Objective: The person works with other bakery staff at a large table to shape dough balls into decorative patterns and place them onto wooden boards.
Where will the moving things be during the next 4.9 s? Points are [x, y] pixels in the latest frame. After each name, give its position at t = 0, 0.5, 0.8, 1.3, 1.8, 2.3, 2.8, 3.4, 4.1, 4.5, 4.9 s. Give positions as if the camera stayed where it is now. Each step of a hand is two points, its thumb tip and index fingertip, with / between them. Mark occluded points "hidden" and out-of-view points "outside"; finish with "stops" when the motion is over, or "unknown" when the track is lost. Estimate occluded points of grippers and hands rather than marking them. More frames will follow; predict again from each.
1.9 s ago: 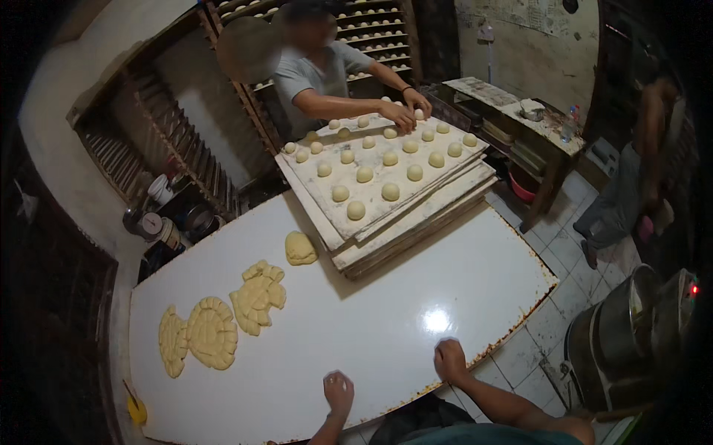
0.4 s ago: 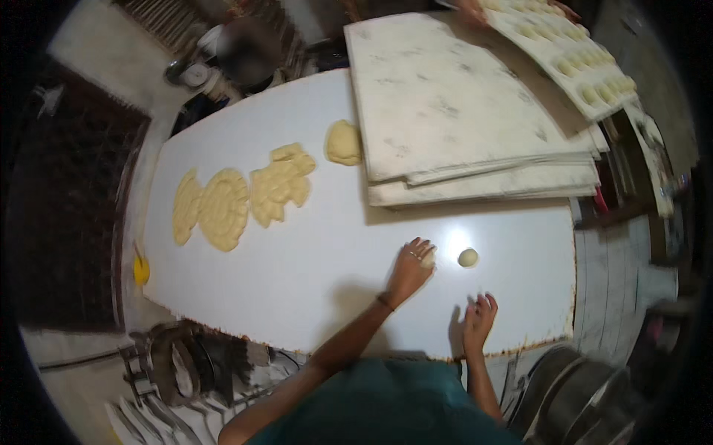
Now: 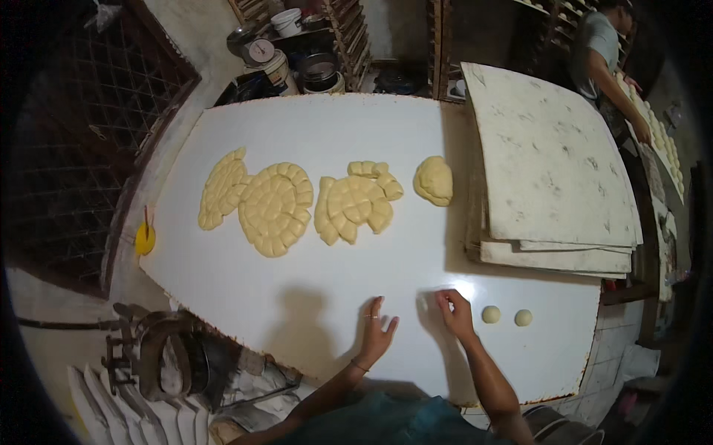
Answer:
dough ball: hidden [374, 273] [521, 443] hidden hidden hidden hidden hidden [483, 391] [568, 240] [554, 218]
dough ball: hidden hidden [411, 361] hidden hidden hidden hidden hidden [353, 318] [348, 319] [501, 213]
left hand: [394, 319]/[380, 298] [350, 305]/[345, 297] [413, 362]/[416, 353] [425, 343]/[431, 321] [444, 335]/[440, 335] [418, 333]/[419, 322] [393, 288]/[392, 286] [372, 305]/[370, 310] [364, 312]/[361, 312] [353, 312]/[348, 309] [502, 221]/[502, 197]
right hand: [440, 294]/[438, 292] [370, 271]/[380, 268] [526, 440]/[529, 428] [473, 362]/[491, 352] [467, 351]/[471, 349] [465, 370]/[468, 371] [501, 362]/[503, 361] [484, 377]/[486, 377] [482, 386]/[488, 381] [562, 250]/[574, 228] [571, 264]/[584, 247]

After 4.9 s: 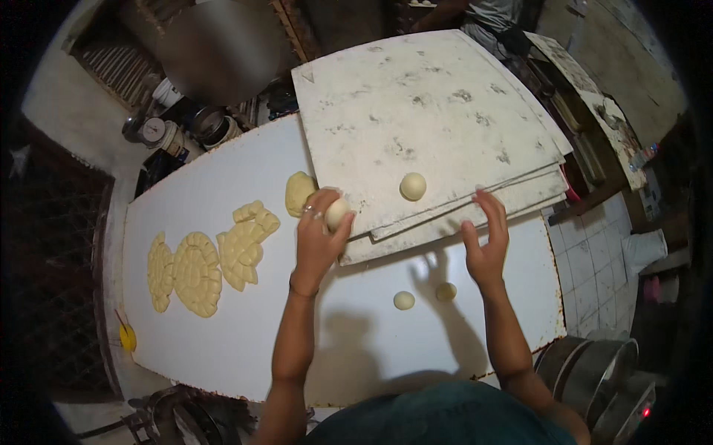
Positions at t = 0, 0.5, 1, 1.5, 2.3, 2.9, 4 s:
dough ball: [446, 293] [452, 285] [500, 158] stops
dough ball: [403, 300] [403, 300] [418, 294] [417, 260] [411, 186] stops
dough ball: [338, 214] [353, 202] stops
dough ball: hidden hidden hidden hidden [262, 264] [307, 316] [445, 361]
dough ball: hidden hidden hidden hidden hidden [288, 314] [349, 357]
left hand: [346, 219]/[335, 197] [405, 314]/[405, 294] [426, 297]/[420, 277] [458, 193]/[442, 160] [256, 358]/[254, 349] [294, 311]/[310, 310] [340, 341]/[336, 324]
right hand: [454, 228]/[466, 201] [450, 291]/[450, 280] [500, 172]/[502, 148] [520, 297]/[520, 289] [247, 261]/[258, 259] [298, 324]/[308, 314] [468, 356]/[484, 341]

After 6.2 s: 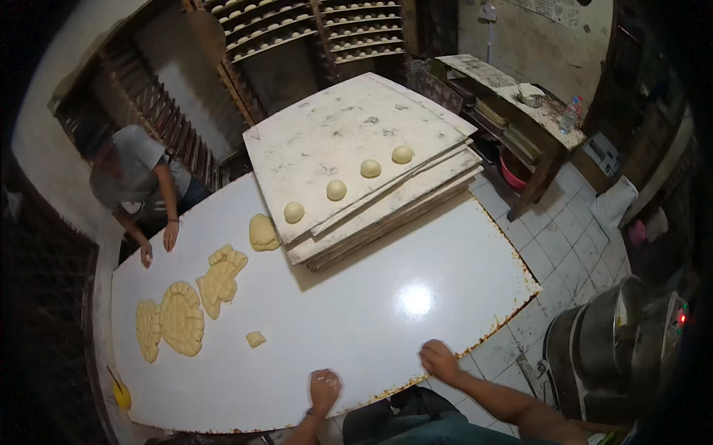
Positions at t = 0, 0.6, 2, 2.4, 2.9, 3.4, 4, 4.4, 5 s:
dough ball: hidden hidden [313, 246] [367, 193] [423, 139] stops
dough piece: [255, 338] [255, 338] [255, 338] [255, 338] [255, 338] [263, 329] [433, 351] [428, 352] hidden
left hand: [333, 372]/[330, 372] [306, 358]/[305, 359] [321, 248]/[310, 240] [432, 148]/[429, 135] [399, 356]/[388, 345] [229, 326]/[228, 329] [281, 367]/[277, 362] [282, 361]/[278, 362] [295, 357]/[291, 360]
right hand: [423, 349]/[424, 347] [427, 328]/[427, 328] [444, 141]/[445, 123] [516, 206]/[513, 201] [438, 252]/[432, 248] [270, 344]/[264, 335] [431, 348]/[438, 342] [422, 347]/[424, 344] [406, 338]/[409, 337]

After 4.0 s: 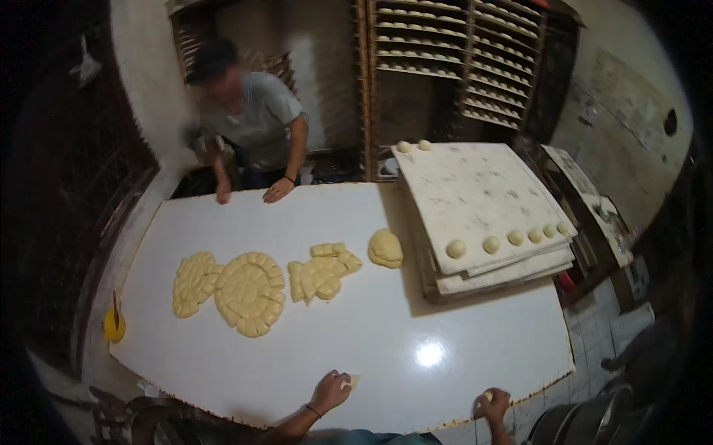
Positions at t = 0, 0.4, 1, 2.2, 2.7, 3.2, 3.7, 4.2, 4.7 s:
dough piece: [489, 396] [488, 396] hidden [487, 384] [470, 379] [473, 396] [472, 391] [472, 386] [479, 358]
dough ball: [352, 382] [339, 377] hidden hidden hidden hidden hidden [292, 366] [448, 220]
left hand: [351, 379]/[349, 374] [355, 374]/[350, 373] [375, 374]/[367, 375] [311, 365]/[308, 366] [323, 350]/[321, 350] [302, 355]/[298, 354] [308, 349]/[307, 349] [291, 355]/[289, 354] [451, 221]/[448, 209]
right hand: [487, 394]/[493, 390] [484, 391]/[486, 388] [473, 381]/[475, 381] [483, 386]/[485, 385] [475, 379]/[476, 380] [473, 391]/[475, 392] [463, 380]/[465, 381] [467, 385]/[469, 382] [487, 350]/[477, 350]

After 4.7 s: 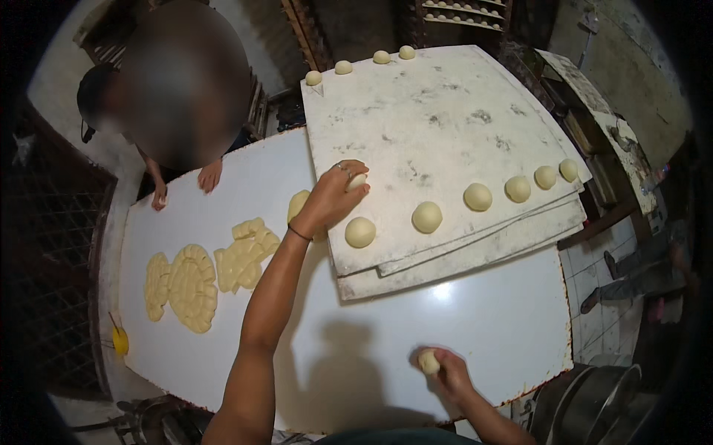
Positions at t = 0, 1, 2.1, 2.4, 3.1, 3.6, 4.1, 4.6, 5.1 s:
dough piece: [429, 360] [406, 166] stops
dough ball: hidden hidden [317, 385] [449, 436] hidden hidden hidden hidden hidden
left hand: [361, 182]/[357, 163] [300, 304]/[288, 286] [299, 382]/[302, 376] [317, 398]/[318, 392] [353, 375]/[342, 357] [338, 379]/[336, 377] [308, 357]/[307, 358] [306, 372]/[303, 373] [264, 377]/[263, 377]
right hand: [438, 354]/[429, 349] [374, 385]/[373, 376] [303, 388]/[310, 380] [446, 433]/[449, 422] [414, 386]/[422, 370] [416, 389]/[418, 389] [452, 368]/[454, 367] [441, 377]/[442, 378] [452, 384]/[454, 385]

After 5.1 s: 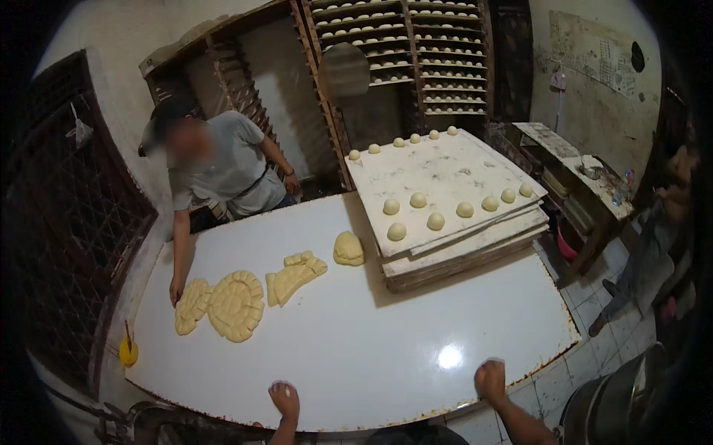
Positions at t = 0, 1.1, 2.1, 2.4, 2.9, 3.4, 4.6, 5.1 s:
dough piece: hidden hidden hidden hidden hidden hidden [369, 395] [437, 387]
left hand: [298, 389]/[297, 390] [290, 384]/[288, 385] [448, 190]/[444, 180] [423, 193]/[413, 180] [311, 296]/[301, 295] [331, 272]/[328, 266] [361, 401]/[377, 376] [434, 381]/[429, 379]
right hand: [477, 376]/[479, 377] [461, 372]/[461, 372] [553, 220]/[551, 215] [556, 340]/[550, 345] [532, 373]/[531, 369] outside [423, 388]/[426, 380] [515, 369]/[516, 355]

